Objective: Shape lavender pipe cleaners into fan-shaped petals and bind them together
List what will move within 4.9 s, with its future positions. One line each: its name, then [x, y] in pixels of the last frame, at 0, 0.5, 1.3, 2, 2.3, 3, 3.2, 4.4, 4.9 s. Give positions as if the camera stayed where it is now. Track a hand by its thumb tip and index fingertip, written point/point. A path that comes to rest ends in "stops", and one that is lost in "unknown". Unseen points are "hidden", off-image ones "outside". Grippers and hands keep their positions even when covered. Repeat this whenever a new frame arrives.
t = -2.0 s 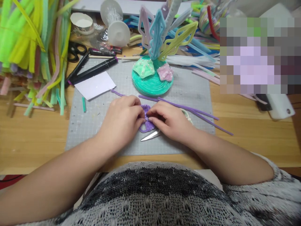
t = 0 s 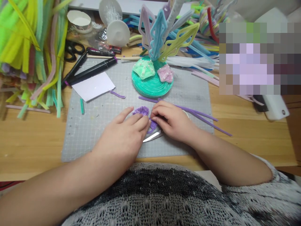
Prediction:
lavender pipe-cleaner petal bundle: [147, 119] [148, 120] [149, 124] [154, 121] [152, 119] [150, 119] [150, 119] [157, 120] [155, 125]
long lavender pipe cleaner: [196, 116] [183, 106] [219, 111] [171, 120] [182, 126] [209, 141] [208, 143] hidden hidden
left hand: [142, 132]/[149, 126] [144, 131]/[149, 128] [148, 121]/[150, 120] [154, 119]/[153, 117] [155, 119]/[151, 117] [154, 121]/[153, 120] [152, 120]/[152, 119] [159, 122]/[163, 118] [159, 119]/[153, 110]
right hand: [154, 117]/[153, 121] [170, 105]/[168, 107] [175, 98]/[170, 100] [164, 119]/[158, 116] [162, 120]/[156, 119] [158, 121]/[159, 125] [158, 120]/[158, 124] [159, 108]/[161, 114] [159, 115]/[159, 119]

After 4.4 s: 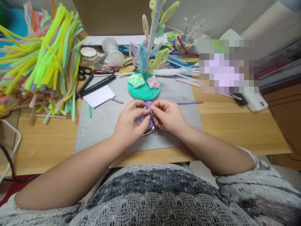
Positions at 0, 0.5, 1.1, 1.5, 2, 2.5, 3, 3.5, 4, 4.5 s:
lavender pipe-cleaner petal bundle: [148, 116] [146, 120] [145, 121] [147, 123] [148, 124] [148, 124] [147, 123] [148, 124] [149, 122] [150, 121]
long lavender pipe cleaner: hidden hidden hidden hidden hidden hidden hidden [191, 125] [204, 129] [201, 129]
left hand: [149, 117]/[153, 114] [148, 114]/[144, 108] [147, 114]/[141, 112] [145, 116]/[151, 113] [147, 119]/[150, 116] [145, 118]/[150, 117] [146, 118]/[150, 117] [149, 120]/[148, 113] [150, 117]/[147, 109] [149, 115]/[148, 107]
right hand: [148, 107]/[151, 111] [149, 112]/[149, 115] [146, 115]/[148, 116] [148, 115]/[151, 117] [149, 117]/[153, 118] [149, 117]/[153, 118] [150, 118]/[154, 119] [152, 119]/[153, 124] [153, 119]/[152, 122] [154, 117]/[155, 120]

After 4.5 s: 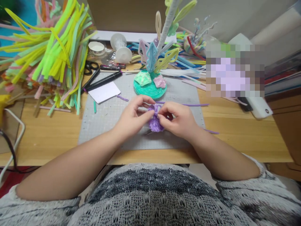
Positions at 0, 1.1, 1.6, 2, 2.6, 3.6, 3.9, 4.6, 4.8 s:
lavender pipe-cleaner petal bundle: [156, 121] [162, 123] [164, 127] [165, 128] [164, 120] [155, 122] [155, 117] [153, 118] [151, 119]
long lavender pipe cleaner: [208, 131] hidden hidden hidden [183, 133] [201, 128] [199, 112] [195, 126] [195, 126]
left hand: [155, 114]/[155, 105] [154, 120]/[157, 122] [157, 122]/[161, 124] [158, 122]/[162, 125] [160, 121]/[159, 120] [154, 111]/[154, 114] [152, 116]/[157, 104] [151, 119]/[157, 113] [152, 113]/[155, 105]
right hand: [159, 116]/[161, 120] [161, 119]/[164, 120] [162, 121]/[165, 124] [164, 123]/[167, 127] [163, 119]/[163, 119] [160, 121]/[156, 123] [160, 121]/[156, 123] [155, 116]/[158, 119] [154, 117]/[156, 120]

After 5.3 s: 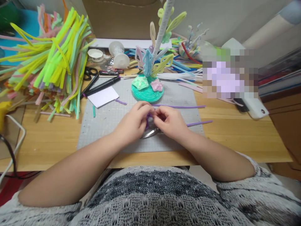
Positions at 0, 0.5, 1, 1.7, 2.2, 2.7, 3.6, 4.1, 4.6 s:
lavender pipe-cleaner petal bundle: [150, 120] [150, 122] [150, 122] [151, 126] [151, 126] [151, 125] [151, 122] [154, 124] [155, 129]
long lavender pipe cleaner: [190, 125] [190, 127] [191, 128] [189, 121] [191, 129] [192, 128] [193, 127] [197, 127] [192, 121]
left hand: [144, 119]/[155, 116] [149, 119]/[150, 118] [148, 118]/[149, 120] [147, 121]/[149, 122] [148, 121]/[150, 121] [146, 121]/[148, 122] [150, 121]/[152, 116] [153, 124]/[154, 120] [153, 115]/[152, 122]
right hand: [154, 117]/[156, 120] [154, 118]/[155, 123] [152, 119]/[153, 122] [151, 121]/[152, 124] [153, 121]/[152, 124] [151, 121]/[151, 123] [153, 119]/[153, 122] [154, 121]/[154, 122] [156, 124]/[153, 128]

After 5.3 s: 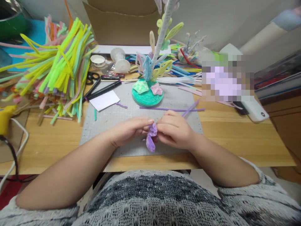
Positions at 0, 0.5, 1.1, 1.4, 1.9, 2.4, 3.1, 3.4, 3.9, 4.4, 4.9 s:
lavender pipe-cleaner petal bundle: [151, 136] [151, 130] [154, 125] [157, 119] [149, 118] [155, 114] [155, 113] [153, 115] [152, 114] [152, 116] [153, 120]
long lavender pipe cleaner: [186, 113] [188, 119] [191, 122] [197, 131] [192, 130] [193, 130] [191, 130] [195, 129] [192, 128] [196, 128] [202, 120]
left hand: [155, 121]/[156, 132] [154, 122]/[155, 126] [158, 136]/[164, 112] [156, 125]/[157, 117] [153, 118]/[154, 124] [155, 124]/[153, 113] [148, 122]/[151, 122] [148, 125]/[151, 124] [148, 123]/[151, 124] [147, 126]/[151, 126] [148, 130]/[152, 130]
right hand: [156, 132]/[153, 134] [153, 126]/[149, 127] [156, 120]/[155, 123] [151, 123]/[155, 123] [152, 125]/[150, 127] [156, 118]/[156, 122] [152, 122]/[151, 123] [155, 124]/[151, 124] [153, 123]/[152, 124] [152, 126]/[152, 125] [155, 129]/[156, 132]

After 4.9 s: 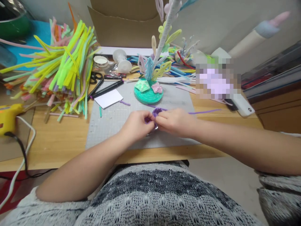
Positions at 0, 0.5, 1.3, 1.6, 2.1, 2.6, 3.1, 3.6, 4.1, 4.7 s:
lavender pipe-cleaner petal bundle: [156, 116] [157, 111] [157, 115] [161, 113] [156, 114] [157, 116] [156, 118] [156, 126] [158, 118] [159, 107]
long lavender pipe cleaner: [200, 113] [180, 146] [205, 150] [178, 147] [189, 130] [199, 114] [198, 111] [189, 105] [198, 111] [182, 141]
left hand: [152, 124]/[155, 125] [153, 120]/[155, 122] [154, 125]/[155, 128] [156, 121]/[154, 124] [153, 123]/[151, 125] [153, 124]/[155, 122] [153, 126]/[156, 124] [153, 131]/[156, 128] [153, 126]/[155, 125] [152, 117]/[154, 117]
right hand: [158, 124]/[159, 126] [157, 119]/[160, 122] [158, 125]/[163, 129] [156, 120]/[161, 123] [158, 124]/[156, 123] [160, 122]/[161, 125] [159, 123]/[162, 127] [159, 131]/[165, 135] [160, 124]/[162, 128] [156, 115]/[158, 116]

